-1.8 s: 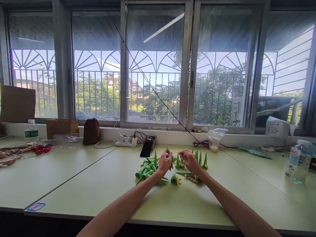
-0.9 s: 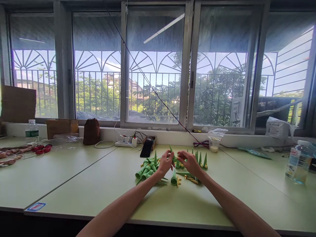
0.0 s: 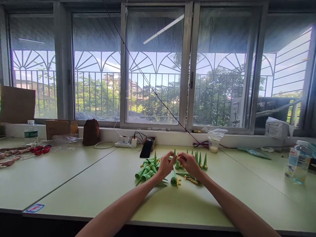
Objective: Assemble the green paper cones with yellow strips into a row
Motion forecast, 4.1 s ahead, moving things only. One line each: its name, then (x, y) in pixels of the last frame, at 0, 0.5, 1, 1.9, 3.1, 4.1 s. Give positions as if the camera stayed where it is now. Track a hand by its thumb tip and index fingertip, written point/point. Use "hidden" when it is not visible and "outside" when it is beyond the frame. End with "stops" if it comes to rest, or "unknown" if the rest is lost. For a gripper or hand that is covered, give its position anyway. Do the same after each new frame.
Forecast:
left hand: (177, 157)/(176, 158) (175, 152)/(174, 155) (176, 155)/(175, 156) (175, 154)/(175, 156) (176, 155)/(176, 158) (175, 151)/(174, 155)
right hand: (178, 158)/(177, 159) (176, 159)/(176, 158) (178, 159)/(179, 163) (178, 157)/(177, 160) (179, 157)/(182, 164) (178, 159)/(176, 157)

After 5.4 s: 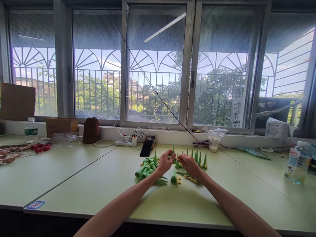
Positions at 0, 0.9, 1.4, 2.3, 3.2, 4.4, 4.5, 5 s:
green paper cone: (173, 152) (177, 154) (177, 155) (176, 152) (176, 157) stops

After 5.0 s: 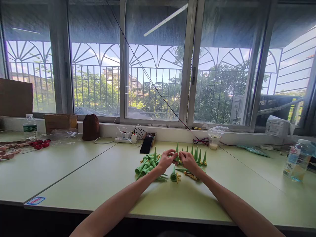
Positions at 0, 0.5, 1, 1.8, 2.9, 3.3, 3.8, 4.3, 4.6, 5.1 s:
green paper cone: (177, 153) (177, 154) (177, 152) (177, 153) (175, 155) (175, 156) (173, 156) (171, 157) stops
left hand: (179, 153)/(177, 154) (178, 153)/(177, 155) (179, 155)/(179, 158) (179, 156)/(179, 160) (180, 155)/(176, 158) (177, 160)/(175, 160) (174, 161)/(174, 160) (172, 161)/(173, 158) (172, 158)/(172, 153) (170, 153)/(171, 150)
right hand: (179, 152)/(182, 160) (179, 153)/(182, 160) (176, 156)/(180, 162) (176, 158)/(180, 163) (179, 152)/(182, 162) (180, 162)/(184, 165) (185, 168)/(182, 170) (186, 171)/(182, 172) (187, 173)/(183, 173) (186, 172)/(184, 174)

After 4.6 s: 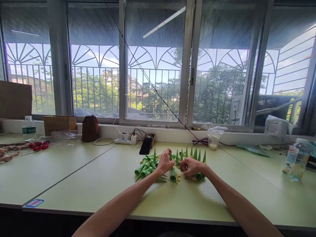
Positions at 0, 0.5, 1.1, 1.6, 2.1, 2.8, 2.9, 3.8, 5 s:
yellow paper strip: hidden hidden hidden hidden hidden (186, 174) (186, 174) (179, 161) (179, 162)
left hand: (172, 159)/(172, 154) (169, 154)/(171, 150) (173, 155)/(176, 155) (173, 156)/(177, 156) (174, 156)/(177, 156) (174, 157)/(177, 157) (174, 157)/(177, 157) (177, 164)/(180, 162) (180, 163)/(178, 163)
right hand: (186, 173)/(182, 174) (186, 173)/(184, 174) (186, 174)/(185, 174) (186, 176)/(185, 175) (187, 174)/(186, 173) (187, 176)/(187, 175) (187, 175)/(186, 175) (182, 161)/(182, 164) (178, 158)/(181, 162)

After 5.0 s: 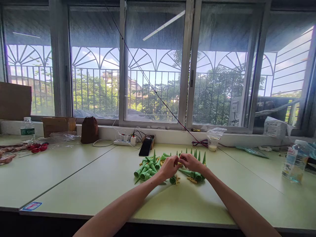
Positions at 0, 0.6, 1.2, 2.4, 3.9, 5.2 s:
left hand: (180, 164)/(178, 165) (180, 162)/(179, 166) (180, 163)/(178, 167) (179, 164)/(177, 168) (175, 170)/(176, 170) (172, 158)/(170, 162)

